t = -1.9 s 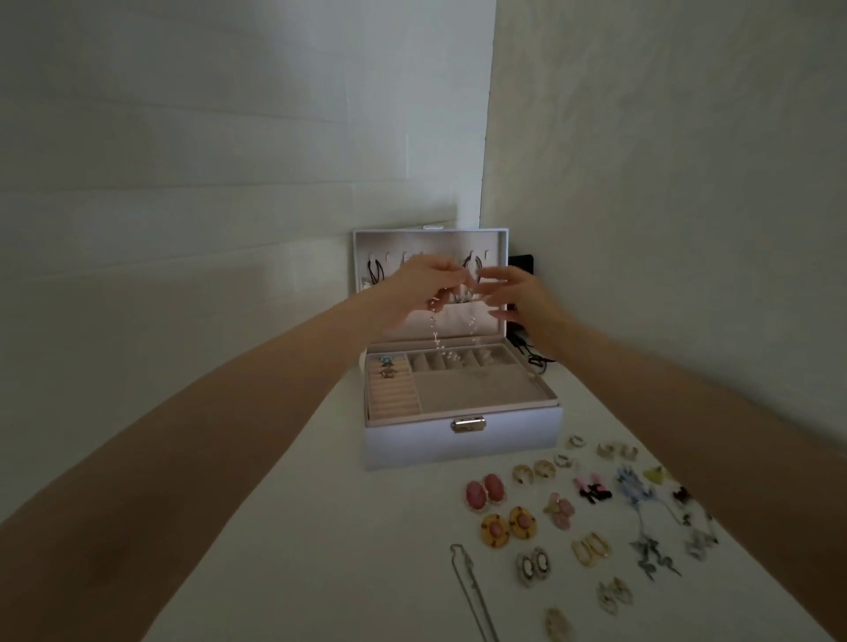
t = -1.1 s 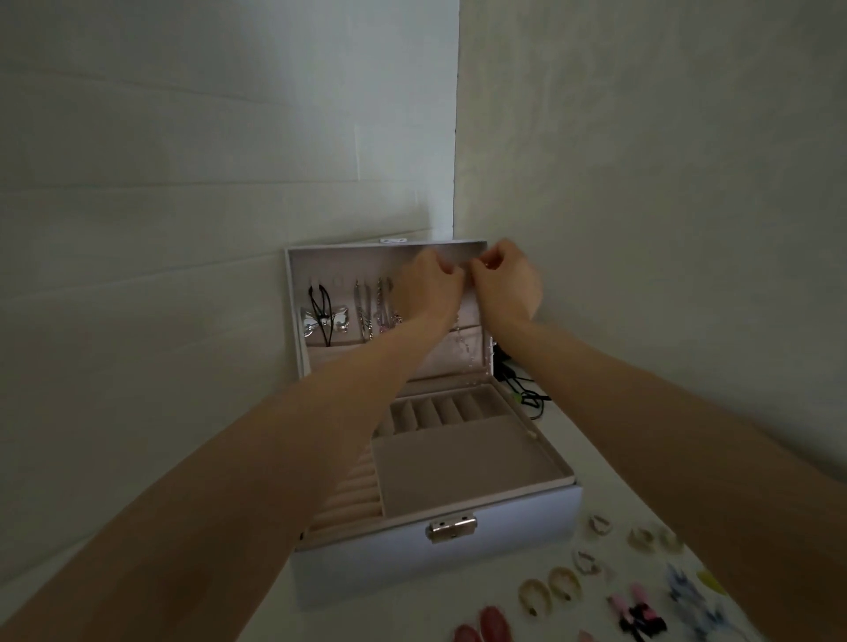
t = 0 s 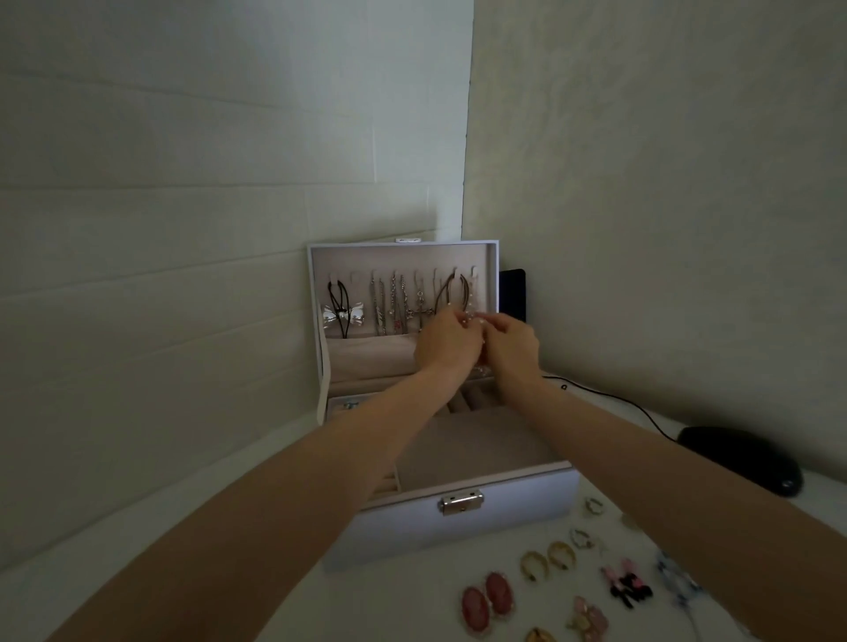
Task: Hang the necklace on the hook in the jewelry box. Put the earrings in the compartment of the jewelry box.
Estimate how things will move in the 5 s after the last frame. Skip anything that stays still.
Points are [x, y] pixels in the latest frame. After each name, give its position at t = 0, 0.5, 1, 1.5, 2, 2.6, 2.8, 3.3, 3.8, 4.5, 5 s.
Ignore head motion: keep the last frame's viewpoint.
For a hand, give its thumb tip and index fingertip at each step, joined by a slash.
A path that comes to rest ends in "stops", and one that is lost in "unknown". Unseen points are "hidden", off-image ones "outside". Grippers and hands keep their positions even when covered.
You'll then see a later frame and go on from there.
pearl necklace: [472, 299] [459, 334] [473, 303] [481, 304] [279, 450] stops
lavender jewelry box: [430, 410] [430, 410] [430, 410] [430, 410] [430, 410] [430, 410] [428, 401] [409, 378] [201, 533] outside outside
left hand: [472, 315]/[470, 315] [464, 345]/[473, 349] [456, 314]/[460, 308] [461, 319]/[448, 322] [445, 322]/[442, 320] [343, 380]/[342, 370] [312, 412]/[302, 420] [281, 428]/[288, 425] outside outside [488, 601]/[465, 543]
right hand: [483, 325]/[475, 314] [491, 353]/[469, 334] [483, 355]/[466, 339] [493, 353]/[471, 333] [484, 356]/[473, 331] [509, 381]/[527, 391] [523, 398]/[529, 406] [527, 365]/[528, 383] [415, 479]/[426, 489] outside [498, 575]/[473, 542]

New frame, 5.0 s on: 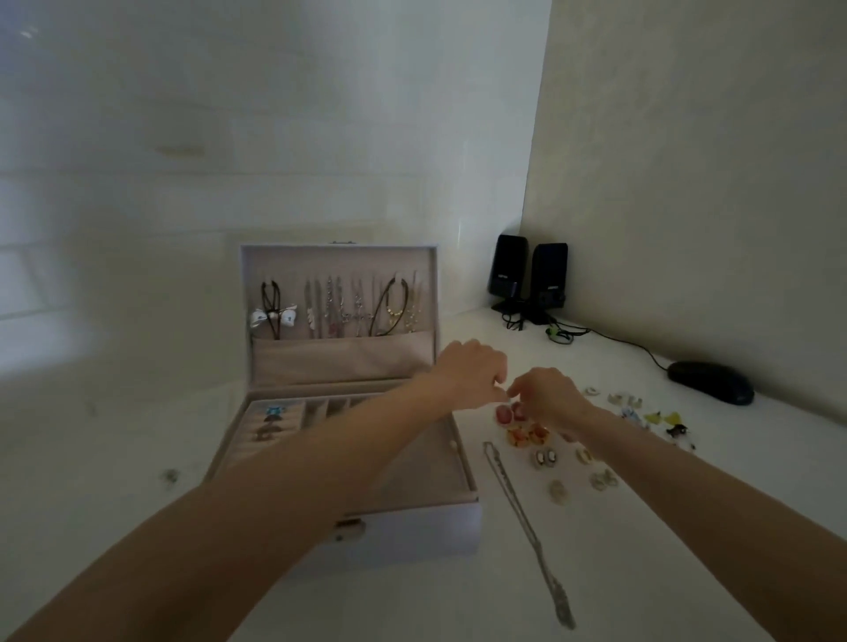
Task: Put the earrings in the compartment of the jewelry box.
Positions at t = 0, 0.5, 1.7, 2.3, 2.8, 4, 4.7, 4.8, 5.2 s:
pink oval earring: [503, 414] [507, 390] [408, 405] stops
pink oval earring: [519, 412] [522, 393] [416, 407] stops
black and silver oval earring: [539, 458] [539, 458] [539, 458] [539, 458] hidden [388, 408] stops
black and silver oval earring: [551, 457] [551, 457] [551, 457] [551, 457] hidden [393, 415] stops
left hand: [512, 395]/[502, 376] [504, 388]/[497, 370] [408, 378]/[424, 390] [524, 411]/[513, 403] [544, 451]/[538, 441] [388, 388]/[404, 396] [391, 391]/[401, 392] [392, 390]/[403, 390] [444, 378]/[442, 378]
right hand: [521, 406]/[508, 394] [507, 393]/[514, 388] [407, 398]/[424, 399] [554, 431]/[540, 423] [552, 461]/[552, 446] [400, 402]/[406, 391] [428, 365]/[435, 375] [445, 361]/[450, 372] [493, 392]/[494, 396]

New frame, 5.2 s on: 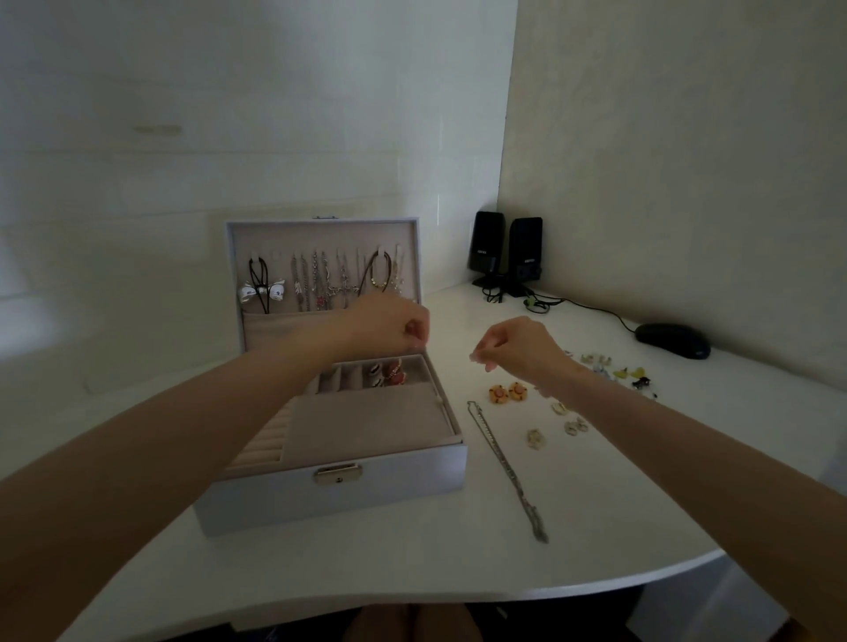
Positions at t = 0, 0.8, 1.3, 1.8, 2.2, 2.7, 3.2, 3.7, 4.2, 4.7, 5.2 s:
gold hoop earring: [522, 369] [522, 369] [522, 369] [525, 369] [471, 328] [367, 355] [360, 374] [360, 376] [361, 384] [370, 384] [370, 384]
gold hoop earring: [539, 367] [539, 367] [539, 367] [540, 365] [482, 336] [375, 360] [375, 377] [373, 379] [367, 376] [375, 383] [375, 383]
left hand: [428, 343]/[426, 344] [545, 414]/[542, 410] [531, 372]/[513, 370] [520, 364]/[519, 356] [473, 331]/[473, 318] [363, 342]/[366, 344] [355, 358]/[361, 350] [353, 354]/[362, 352] [359, 356]/[365, 351] [361, 366]/[370, 360] [321, 311]/[295, 330]
right hand: [474, 354]/[475, 358] [580, 432]/[570, 415] [563, 365]/[558, 365] [540, 364]/[537, 358] [487, 340]/[487, 331] [374, 361]/[372, 350] [373, 374]/[365, 363] [373, 371]/[363, 368] [376, 352]/[354, 350] [374, 362]/[376, 350] [424, 339]/[435, 330]

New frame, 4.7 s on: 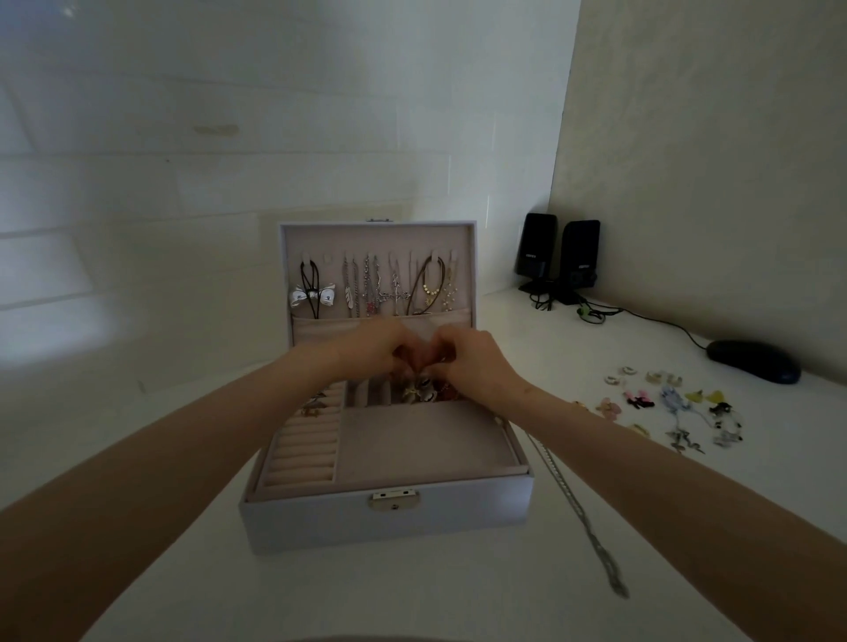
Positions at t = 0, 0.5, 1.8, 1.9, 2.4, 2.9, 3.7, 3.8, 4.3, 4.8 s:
lavender jewelry box: [384, 390] [386, 383] [430, 373] stops
small silver hoop earring: [611, 380] [611, 380] [611, 380] [611, 380] [603, 367] [594, 353] [423, 369] [423, 369] [422, 380] [421, 382]
small silver hoop earring: [627, 371] [627, 371] hidden hidden hidden [606, 356] [446, 370] [440, 371] [429, 382] [427, 381]
left hand: [410, 377]/[420, 370] [371, 318]/[345, 337] [520, 341]/[507, 343] [562, 353]/[549, 350] [618, 382]/[615, 370] [607, 344]/[599, 340] [435, 358]/[434, 357] [436, 356]/[437, 357] [427, 359]/[437, 357] [423, 362]/[432, 356]
right hand: [425, 373]/[427, 361] [477, 350]/[488, 340] [607, 355]/[594, 362] [633, 360]/[617, 364] [625, 364]/[621, 365] [610, 356]/[604, 358] [430, 363]/[432, 353] [430, 365]/[432, 357] [421, 376]/[431, 368] [434, 383]/[429, 374]

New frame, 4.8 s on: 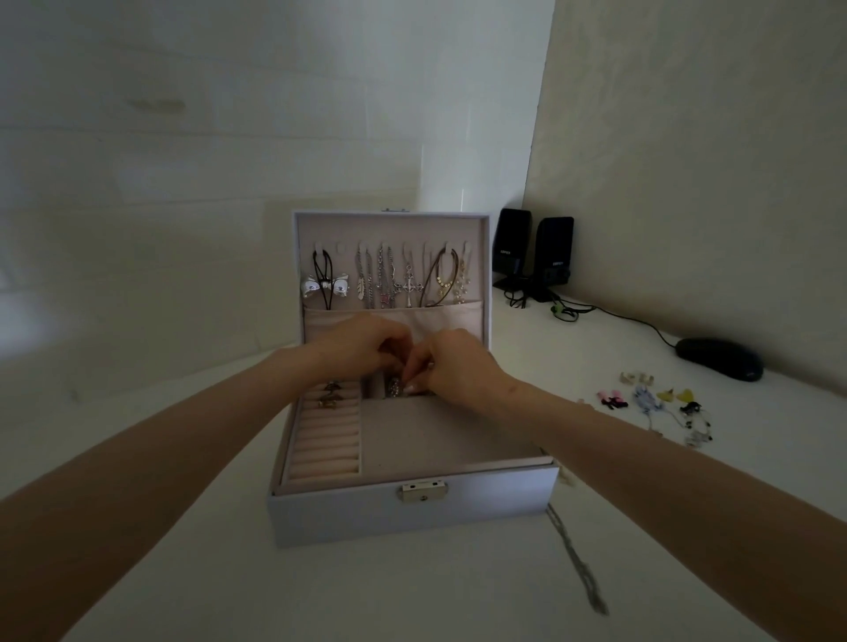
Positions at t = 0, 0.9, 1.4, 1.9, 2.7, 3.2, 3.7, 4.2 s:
small gold earring: [627, 377] [627, 377] [627, 377] [632, 377] [504, 323] [386, 357] [379, 369] [373, 374]
small gold earring: [646, 379] [646, 379] [646, 379] [645, 378] [536, 340] [396, 360] [389, 380] [379, 387]
left hand: [394, 366]/[403, 359] [557, 348]/[559, 345] [604, 386]/[598, 373] [625, 378]/[623, 368] [499, 324]/[510, 322] [382, 360]/[377, 355] [381, 357]/[391, 360] [380, 365]/[383, 362]
right hand: [406, 388]/[400, 378] [567, 346]/[563, 348] [673, 376]/[658, 368] [641, 384]/[640, 378] [534, 340]/[537, 333] [397, 363]/[395, 355] [393, 380]/[387, 371] [376, 390]/[374, 381]

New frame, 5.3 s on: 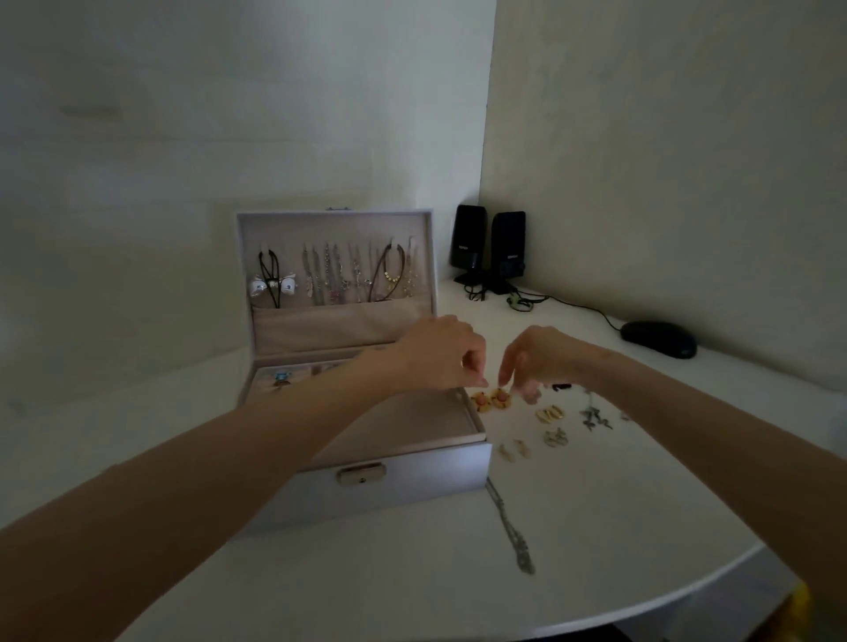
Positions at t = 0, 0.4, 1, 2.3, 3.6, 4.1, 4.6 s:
pale openwork earring: [549, 438] [549, 438] [540, 430] [415, 371] hidden hidden hidden
pale openwork earring: [561, 437] [561, 437] [556, 429] [457, 400] hidden hidden hidden
round orange earring: [480, 401] [480, 401] [480, 401] [480, 401] [480, 401] [491, 406] [417, 389]
round orange earring: [500, 398] [500, 398] [500, 398] [500, 398] [500, 398] [509, 392] [441, 380]
left hand: [491, 380]/[480, 372] [539, 435]/[527, 419] [545, 420]/[542, 418] [414, 388]/[404, 380] [412, 470]/[427, 440] [498, 396]/[486, 386] [428, 384]/[421, 374]
right hand: [512, 395]/[501, 385] [558, 433]/[544, 418] [561, 437]/[551, 421] [444, 403]/[443, 386] [507, 390]/[495, 377] [503, 393]/[504, 384] [443, 379]/[442, 368]

